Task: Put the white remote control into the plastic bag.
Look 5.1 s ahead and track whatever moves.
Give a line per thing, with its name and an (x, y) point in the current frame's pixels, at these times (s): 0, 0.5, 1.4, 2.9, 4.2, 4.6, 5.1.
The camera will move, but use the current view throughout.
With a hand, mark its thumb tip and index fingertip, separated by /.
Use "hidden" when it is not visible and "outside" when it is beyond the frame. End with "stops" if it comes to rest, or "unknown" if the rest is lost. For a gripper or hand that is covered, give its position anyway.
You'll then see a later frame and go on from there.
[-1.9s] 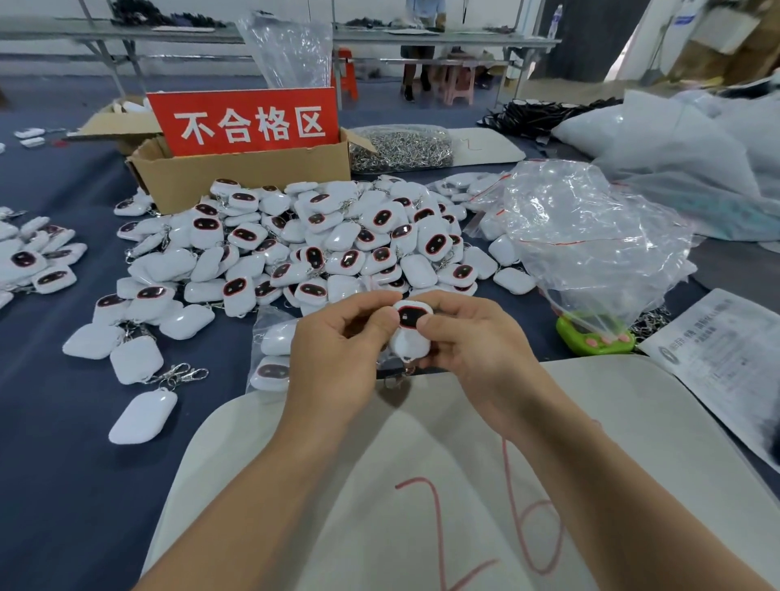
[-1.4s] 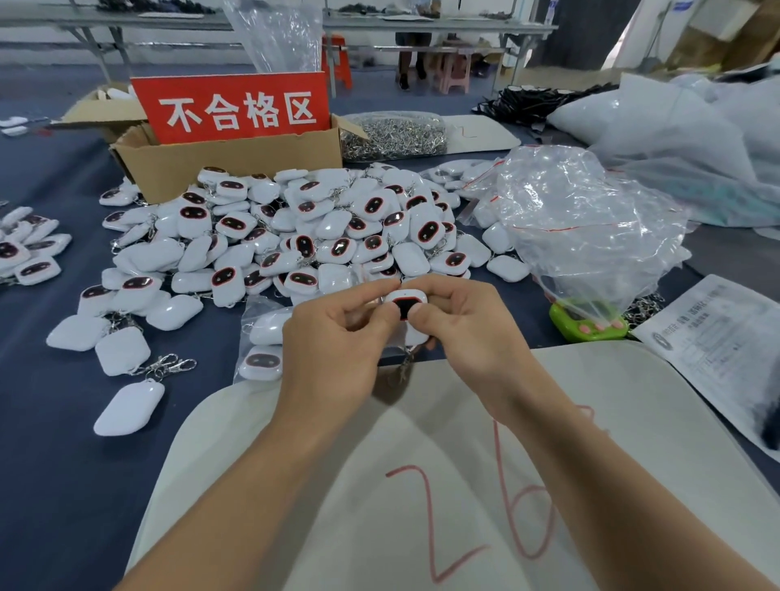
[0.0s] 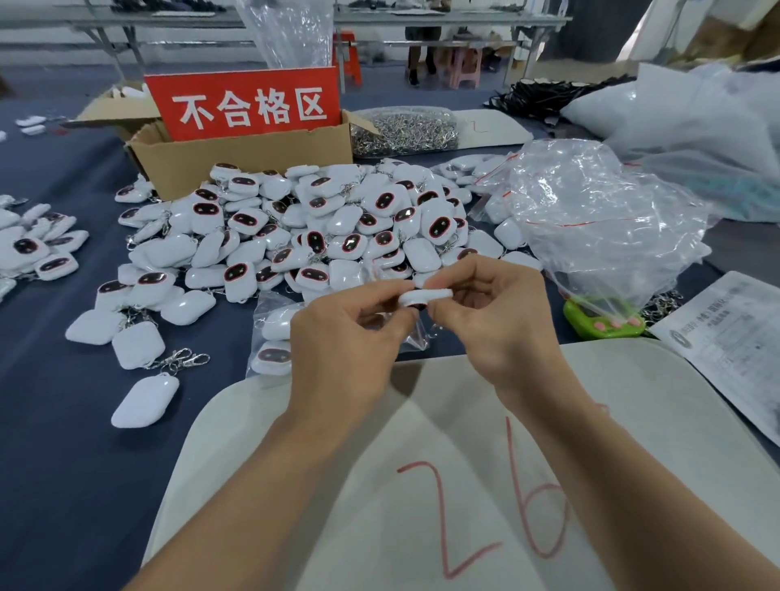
white keychain remote: (424, 297) (420, 290) (429, 293) (421, 291) (362, 353) (381, 358) (396, 387)
white keychain remote: hidden hidden hidden hidden (434, 278) (434, 278) (465, 285)
small clear zip bag with remotes: (311, 331) (311, 331) (311, 331) (318, 328) (379, 333) (405, 334) (403, 353)
left hand: (414, 304)/(425, 274) (412, 308)/(410, 274) (422, 308)/(428, 274) (418, 314)/(380, 338) (297, 276)/(320, 271) (369, 321)/(366, 303) (382, 333)/(375, 325)
right hand: (427, 300)/(429, 290) (418, 312)/(409, 288) (431, 299)/(423, 281) (435, 296)/(442, 295) (421, 355)/(433, 354) (480, 279)/(455, 249) (476, 303)/(450, 277)

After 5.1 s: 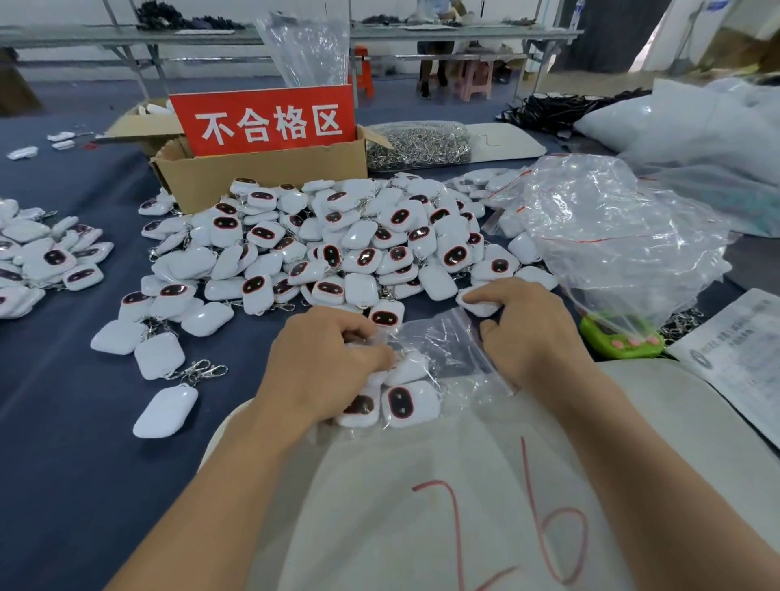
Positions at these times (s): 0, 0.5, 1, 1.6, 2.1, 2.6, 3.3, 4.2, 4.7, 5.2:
white keychain remote: (479, 301) (492, 294) (476, 283) (434, 314) (428, 324) (426, 319) (425, 310) (417, 312) (429, 314) (427, 303)
left hand: (397, 349)/(390, 340) (380, 330)/(384, 333) (409, 307)/(407, 287) (430, 318)/(426, 343) (428, 315)/(433, 301) (423, 311)/(420, 297) (413, 306)/(414, 303) (405, 321)/(406, 302) (418, 324)/(427, 263) (421, 297)/(427, 315)
right hand: (490, 319)/(464, 292) (497, 290)/(500, 316) (471, 309)/(470, 300) (435, 306)/(439, 339) (434, 318)/(430, 337) (432, 335)/(417, 322) (437, 320)/(430, 297) (447, 317)/(434, 301) (447, 311)/(441, 304) (436, 306)/(435, 316)

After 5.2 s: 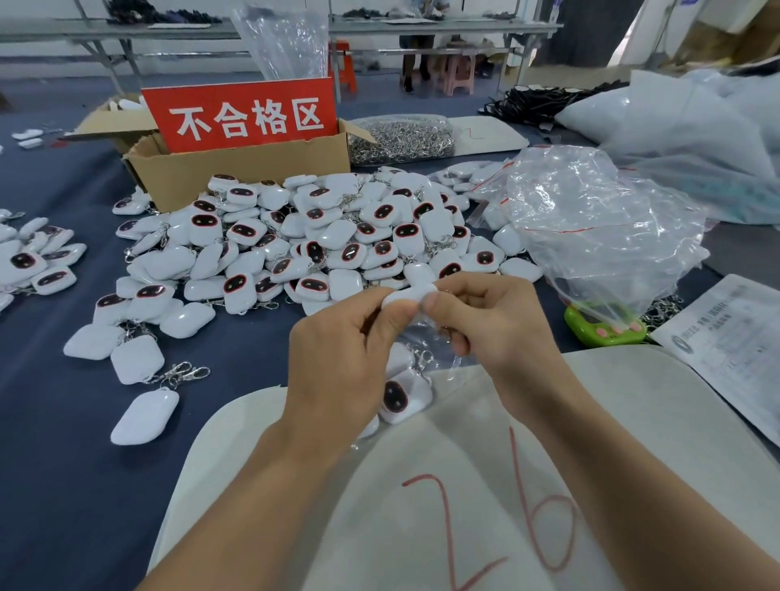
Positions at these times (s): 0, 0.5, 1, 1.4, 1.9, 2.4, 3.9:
white keychain remote: (411, 296) (457, 320) (453, 335) (449, 347) (451, 348) hidden hidden
white keychain remote: hidden (371, 313) (371, 313) (371, 313) hidden hidden (442, 304)
small clear zip bag with remotes: (412, 366) (412, 366) (391, 363) (392, 368) (398, 377) (404, 376) (345, 344)
left hand: (405, 291)/(412, 309) (310, 269)/(334, 251) (451, 332)/(421, 361) (421, 331)/(407, 374) (424, 338)/(425, 362) (407, 320)/(406, 342) (417, 314)/(422, 339)
right hand: (421, 299)/(420, 310) (460, 305)/(468, 315) (453, 329)/(473, 346) (447, 338)/(463, 354) (440, 337)/(465, 361) (427, 332)/(413, 339) (445, 299)/(437, 304)

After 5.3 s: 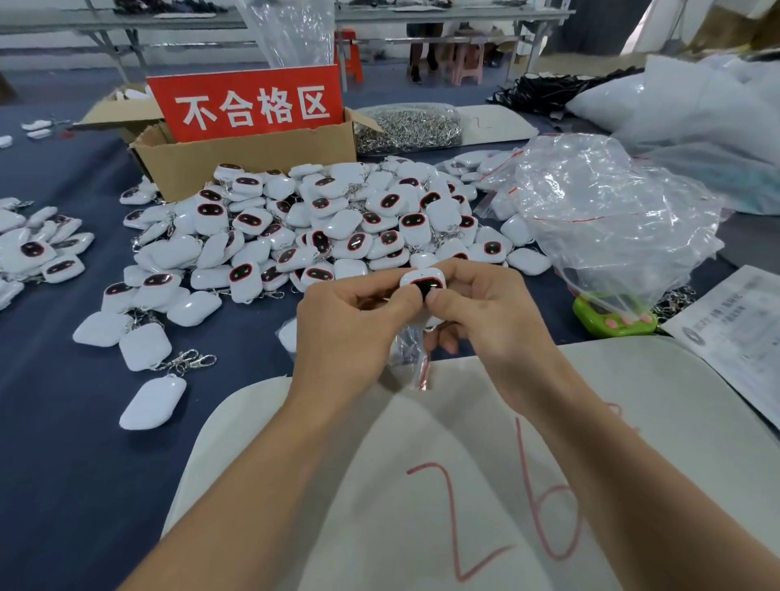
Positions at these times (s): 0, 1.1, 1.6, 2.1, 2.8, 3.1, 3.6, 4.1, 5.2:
white keychain remote: (424, 292) (428, 294) (431, 294) (429, 292) (439, 299) hidden hidden hidden hidden
small clear zip bag with remotes: (372, 341) (374, 339) (374, 339) (372, 332) (354, 329) (358, 334) (365, 335) (360, 331) (465, 326)
left hand: (417, 283)/(426, 264) (419, 292)/(423, 274) (419, 306)/(424, 293) (418, 311)/(417, 264) (393, 298)/(393, 317) (430, 300)/(431, 315) (442, 301)/(437, 313) (435, 293)/(441, 310) (321, 313)/(339, 262)
right hand: (427, 298)/(411, 294) (428, 310)/(415, 298) (443, 296)/(438, 280) (437, 305)/(428, 266) (443, 298)/(437, 299) (429, 301)/(421, 300) (440, 294)/(455, 337) (430, 327)/(446, 346) (536, 274)/(516, 248)

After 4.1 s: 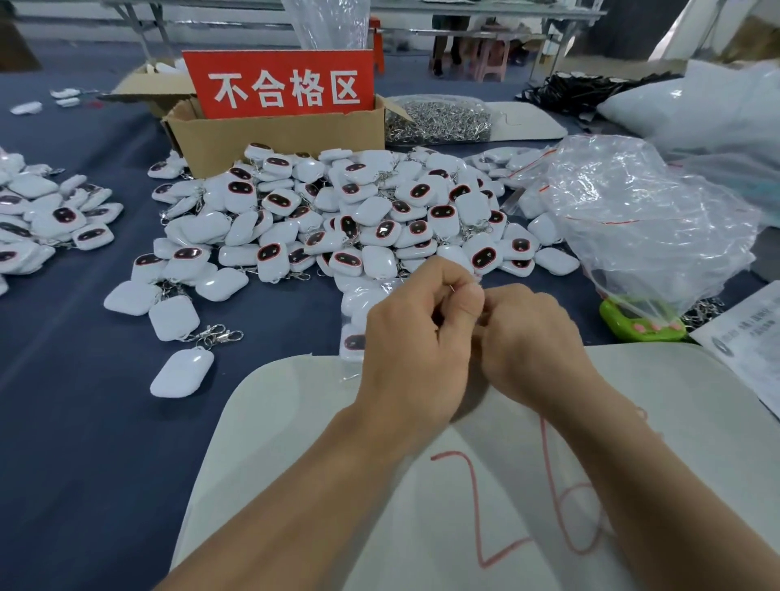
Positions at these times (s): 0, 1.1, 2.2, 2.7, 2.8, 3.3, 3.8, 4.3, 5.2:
white keychain remote: (346, 261) hidden (341, 246) (441, 290) (450, 303) (447, 279) (449, 285) (451, 290) (450, 298)
small clear zip bag with remotes: (390, 317) (501, 315) stops
left hand: (471, 283)/(477, 300) (347, 297)/(368, 248) (339, 243)/(345, 223) (420, 299)/(449, 283) (430, 297)/(434, 279) (426, 254)/(441, 242) (429, 259)/(449, 250) (449, 295)/(460, 256) (438, 291)/(449, 269)
right hand: (456, 319)/(473, 338) (568, 272)/(549, 245) (515, 286)/(479, 252) (455, 277)/(438, 284) (455, 286)/(447, 283) (449, 300)/(451, 278) (449, 289)/(423, 302) (451, 290)/(435, 309) (441, 316)/(424, 317)

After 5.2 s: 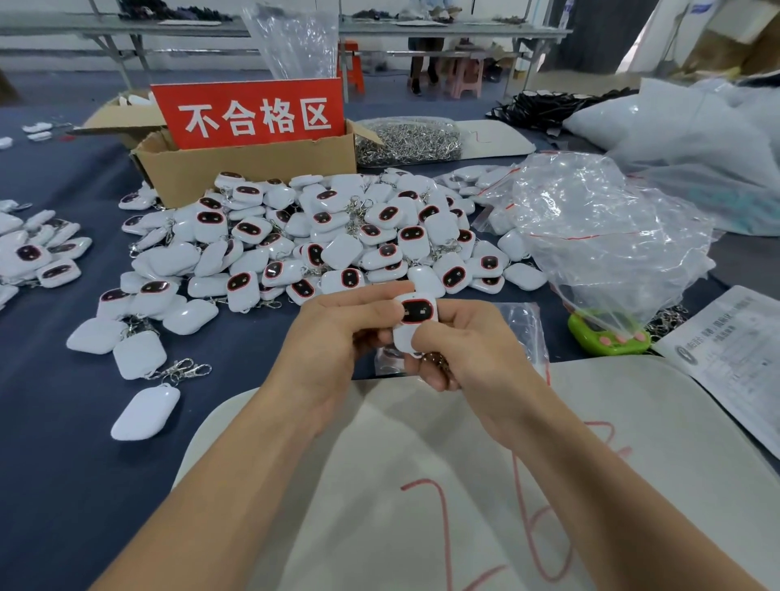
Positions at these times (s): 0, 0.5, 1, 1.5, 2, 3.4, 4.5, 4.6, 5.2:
white keychain remote: (416, 322) (425, 308) (424, 306) (544, 287) (499, 319) hidden hidden hidden hidden
white keychain remote: (452, 272) (452, 272) (452, 272) (452, 272) (452, 272) (464, 305) (441, 294) (437, 302) (434, 304)
small clear zip bag with remotes: (461, 341) (461, 341) (461, 341) (466, 342) (469, 340) (458, 375) (454, 376) (450, 376) (446, 383)
left hand: (404, 316)/(414, 293) (412, 325)/(411, 293) (395, 293)/(407, 271) (423, 346)/(439, 325) (463, 335)/(451, 324) (451, 351)/(452, 310) (452, 331)/(443, 306) (434, 315)/(445, 287) (418, 292)/(426, 268)
right hand: (408, 340)/(389, 344) (445, 313)/(423, 283) (440, 295)/(426, 275) (555, 255)/(599, 305) (490, 297)/(507, 333) (469, 310)/(453, 273) (443, 301)/(434, 284) (440, 314)/(433, 297) (439, 297)/(419, 298)

